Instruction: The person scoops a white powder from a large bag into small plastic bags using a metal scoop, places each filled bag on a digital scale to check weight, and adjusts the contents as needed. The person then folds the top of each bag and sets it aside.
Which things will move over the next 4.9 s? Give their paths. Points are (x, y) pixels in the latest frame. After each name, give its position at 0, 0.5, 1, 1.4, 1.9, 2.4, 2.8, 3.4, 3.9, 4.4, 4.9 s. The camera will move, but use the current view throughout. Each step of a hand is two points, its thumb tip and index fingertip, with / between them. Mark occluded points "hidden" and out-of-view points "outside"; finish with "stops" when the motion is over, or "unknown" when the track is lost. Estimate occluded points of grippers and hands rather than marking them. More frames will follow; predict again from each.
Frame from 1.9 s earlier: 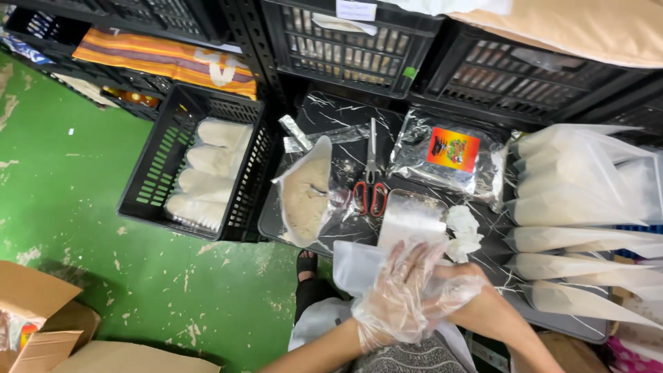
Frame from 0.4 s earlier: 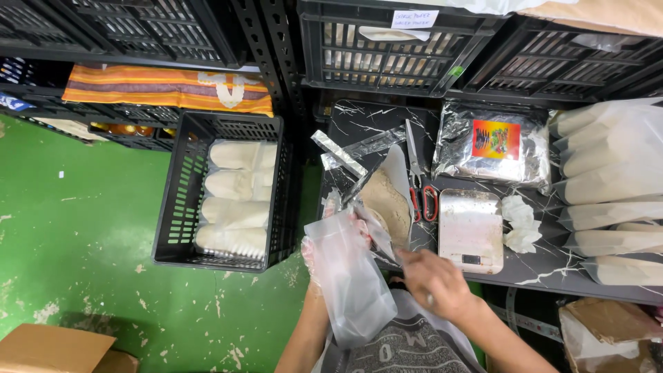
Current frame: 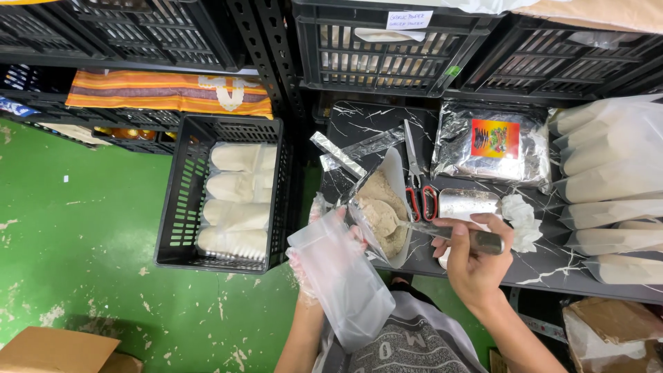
small translucent plastic pouch: (341, 280) (326, 279) (329, 224) (347, 221) (338, 226) (324, 226) (327, 224) (328, 219) (328, 220) (331, 224) (339, 216)
long metal spoon: (430, 229) (430, 230) (469, 221) (510, 207) (353, 224) (395, 243) (428, 247) (424, 213) (433, 224) (480, 223) (472, 206)
left hand: (291, 258)/(320, 202) (279, 254)/(305, 198) (347, 262)/(323, 180) (357, 253)/(349, 174) (353, 264)/(313, 186) (361, 251)/(332, 193) (349, 256)/(309, 186) (354, 258)/(314, 181) (354, 258)/(308, 184) (352, 260)/(328, 189) (366, 245)/(349, 182)
right hand: (460, 230)/(475, 224) (464, 226)/(475, 219) (522, 214)/(545, 211) (591, 188)/(614, 188) (375, 231)/(367, 230) (440, 296)/(438, 296) (436, 263)/(427, 256) (436, 204)/(444, 205) (456, 223)/(464, 229) (533, 217)/(555, 222) (535, 182)/(552, 188)

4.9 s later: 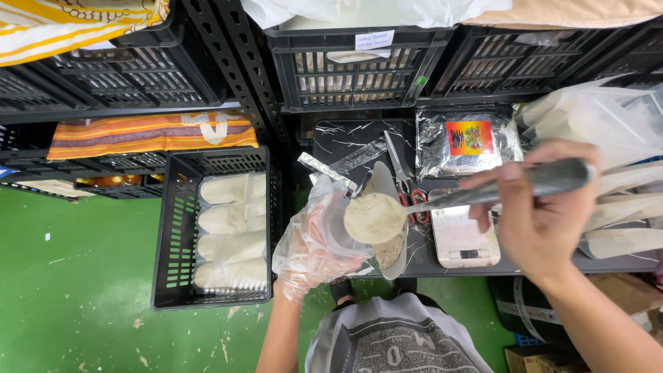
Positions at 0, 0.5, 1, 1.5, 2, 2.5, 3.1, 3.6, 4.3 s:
small translucent plastic pouch: (338, 228) (323, 231) (342, 229) (335, 229) (331, 222) (332, 222) (334, 223) (324, 226) (330, 224)
long metal spoon: (461, 197) (308, 271) (368, 237) (387, 245) (402, 223) (408, 220) (421, 248) (454, 236) (445, 202)
left hand: (368, 252)/(342, 194) (359, 250)/(317, 203) (349, 235)/(334, 203) (356, 246)/(322, 195) (355, 245)/(323, 195) (354, 248)/(329, 199) (361, 244)/(323, 196) (351, 246)/(325, 198) (352, 248)/(333, 195)
right hand: (512, 164)/(528, 167) (294, 297)/(290, 306) (384, 257)/(393, 264) (424, 276)/(415, 272) (409, 232)/(408, 224) (433, 213)/(439, 217) (448, 251)/(448, 259) (506, 230)/(524, 235) (503, 179)/(512, 184)

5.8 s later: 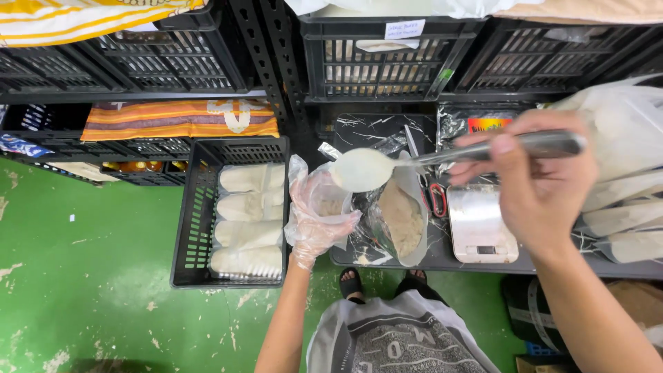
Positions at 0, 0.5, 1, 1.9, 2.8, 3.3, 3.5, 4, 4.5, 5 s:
small translucent plastic pouch: (328, 202) (344, 249) (530, 264) (545, 220) (525, 215) stops
long metal spoon: (456, 155) (568, 173) outside outside (410, 236) (425, 247) (434, 241) (455, 204) (419, 204) (398, 200)
open foil bag of powder: (399, 216) (399, 216) (399, 216) (399, 216) (386, 193) (392, 187) (394, 182) (394, 198) (393, 195) (394, 172)
left hand: (357, 219)/(305, 171) (352, 254)/(317, 233) (543, 295)/(511, 247) (566, 262)/(503, 186) (360, 204)/(351, 187) (381, 197)/(357, 181) (378, 196)/(356, 181) (368, 195)/(355, 179) (362, 201)/(362, 184) (373, 203)/(378, 181)
right hand: (498, 135)/(500, 133) outside outside outside (410, 256)/(404, 248) (433, 253)/(433, 256) (450, 243)/(453, 249) (502, 200)/(507, 206) (426, 199)/(425, 198) (390, 195)/(389, 197)

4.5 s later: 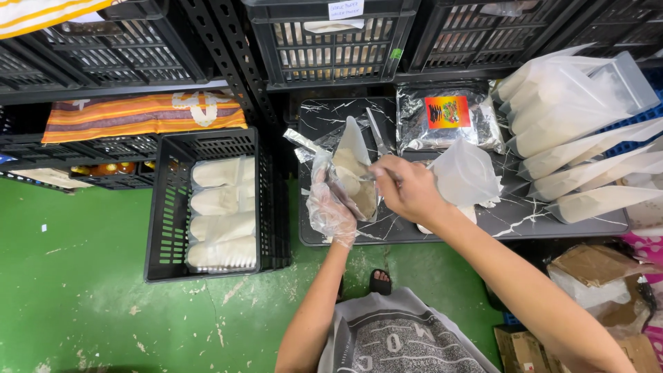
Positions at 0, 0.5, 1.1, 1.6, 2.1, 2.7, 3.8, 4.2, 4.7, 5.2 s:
small translucent plastic pouch: (463, 174) (463, 174) (463, 174) (463, 174) (463, 174) (480, 180) (470, 171) (469, 178) (458, 177) (458, 177)
long metal spoon: (371, 174) (352, 174) (385, 164) (421, 143) (570, 138) (603, 148) (492, 186) (570, 159) (536, 145) (354, 186)
open foil bag of powder: (352, 171) (350, 148) (354, 172) (360, 171) (360, 171) (360, 171) (360, 171) (360, 171) (360, 171) (345, 170)
left hand: (323, 178)/(322, 163) (330, 178)/(336, 158) (323, 174)/(317, 156) (316, 156)/(304, 151) (503, 231)/(420, 153) (509, 198)/(458, 134) (511, 199)/(462, 134) (511, 208)/(449, 141) (377, 203)/(364, 216) (314, 176)/(327, 159)
right hand: (377, 169)/(375, 168) (344, 169)/(344, 171) (416, 139)/(421, 142) (476, 114)/(484, 112) outside outside (520, 196)/(496, 195) (639, 149)/(639, 153) (653, 131)/(657, 134) (358, 194)/(356, 187)

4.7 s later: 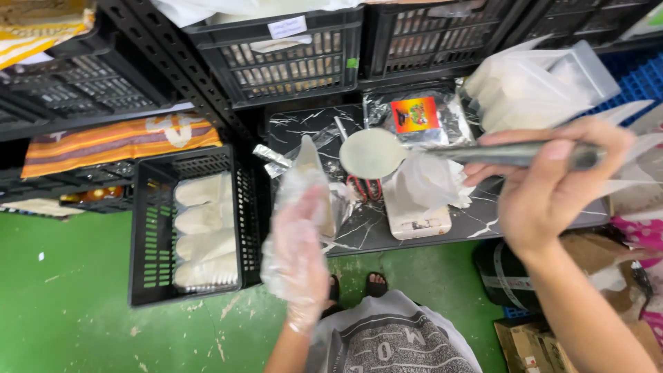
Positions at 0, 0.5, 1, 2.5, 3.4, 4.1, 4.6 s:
long metal spoon: (466, 153) (321, 197) (313, 208) (329, 188) (329, 188) (321, 195) (337, 193)
open foil bag of powder: (310, 171) (311, 182) (313, 183) (305, 188) (305, 189) (310, 187) (312, 190)
left hand: (314, 223)/(301, 237) (278, 191)/(290, 173) (289, 193)/(291, 166) (280, 199)/(278, 183) (282, 198)/(275, 180) (278, 193)/(282, 178) (273, 195)/(283, 177)
right hand: (553, 140)/(556, 144) (318, 208)/(314, 201) (308, 225)/(309, 221) (417, 245)/(415, 227) (476, 225)/(473, 216) (315, 195)/(315, 192) (338, 195)/(337, 198)

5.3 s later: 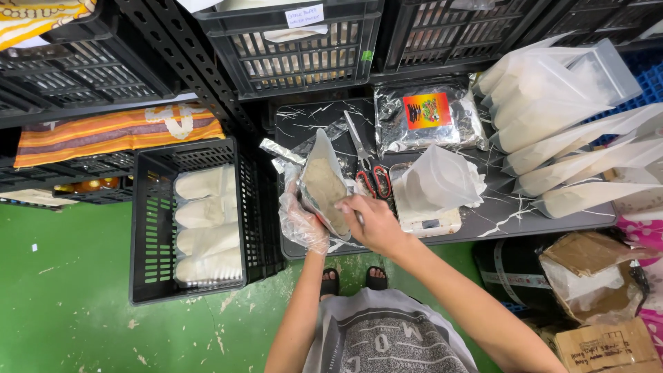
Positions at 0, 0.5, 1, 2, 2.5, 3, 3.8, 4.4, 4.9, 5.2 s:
small translucent plastic pouch: (437, 180) (437, 180) (437, 180) (437, 180) (437, 180) (458, 182) (468, 176) (452, 186) (465, 183) (476, 187)
long metal spoon: (344, 207) (373, 187) (388, 178) (565, 165) (572, 165) (574, 163) (528, 153) (421, 158) (562, 143) (582, 132)
left hand: (291, 192)/(302, 175) (290, 187)/(300, 169) (287, 195)/(294, 174) (353, 234)/(318, 205) (480, 276)/(440, 241) (496, 201)/(437, 141) (496, 196)/(450, 142) (487, 200)/(437, 138) (469, 226)/(423, 164) (385, 238)/(416, 194)
right hand: (345, 203)/(342, 208) (422, 167)/(403, 179) (455, 160)/(431, 171) outside outside outside (608, 100)/(587, 122) (448, 152)/(449, 147) outside/(641, 120) outside

